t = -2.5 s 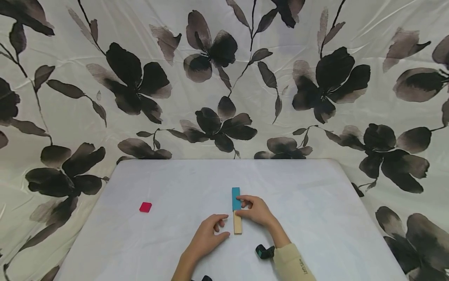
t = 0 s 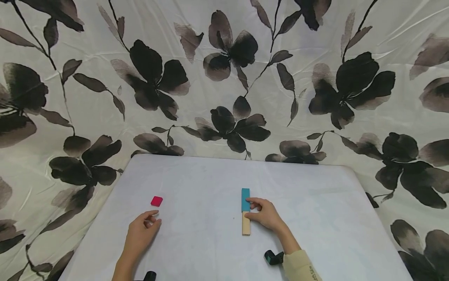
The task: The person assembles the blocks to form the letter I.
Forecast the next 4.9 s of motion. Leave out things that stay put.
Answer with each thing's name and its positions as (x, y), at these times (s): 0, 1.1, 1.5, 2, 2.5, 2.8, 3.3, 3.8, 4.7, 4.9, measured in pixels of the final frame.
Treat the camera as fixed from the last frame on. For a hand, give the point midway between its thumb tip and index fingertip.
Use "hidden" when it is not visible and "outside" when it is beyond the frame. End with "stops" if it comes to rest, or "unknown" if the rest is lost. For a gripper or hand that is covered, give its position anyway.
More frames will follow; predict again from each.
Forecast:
small red square block: (156, 201) (156, 201) (158, 200) (157, 200) (160, 197) (166, 192) (177, 186) (188, 184) (202, 181) (206, 181)
left hand: (154, 215) (148, 203) (150, 204) (148, 203) (151, 200) (157, 195) (168, 187) (179, 185) (193, 181) (197, 181)

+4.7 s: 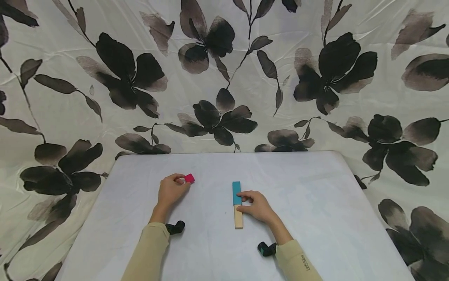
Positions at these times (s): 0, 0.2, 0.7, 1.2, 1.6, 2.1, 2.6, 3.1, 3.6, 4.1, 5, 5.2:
small red square block: (189, 179) (194, 178) (204, 176) (213, 174) (218, 173) (224, 172) (228, 173) (232, 174) (234, 174) stops
left hand: (181, 179) (185, 179) (196, 176) (204, 174) (210, 174) (216, 172) (220, 172) (223, 174) (226, 173) stops

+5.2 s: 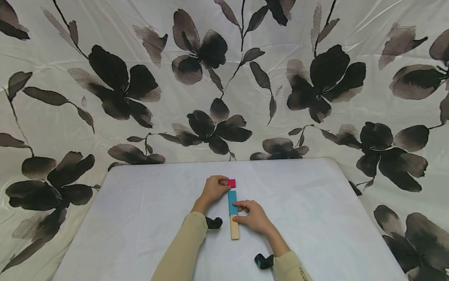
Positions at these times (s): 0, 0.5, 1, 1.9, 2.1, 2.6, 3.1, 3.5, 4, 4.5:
left hand: (223, 182) (223, 182) (223, 182) (223, 182) (223, 182) (223, 183) (222, 182) (222, 182) (218, 186) (213, 192)

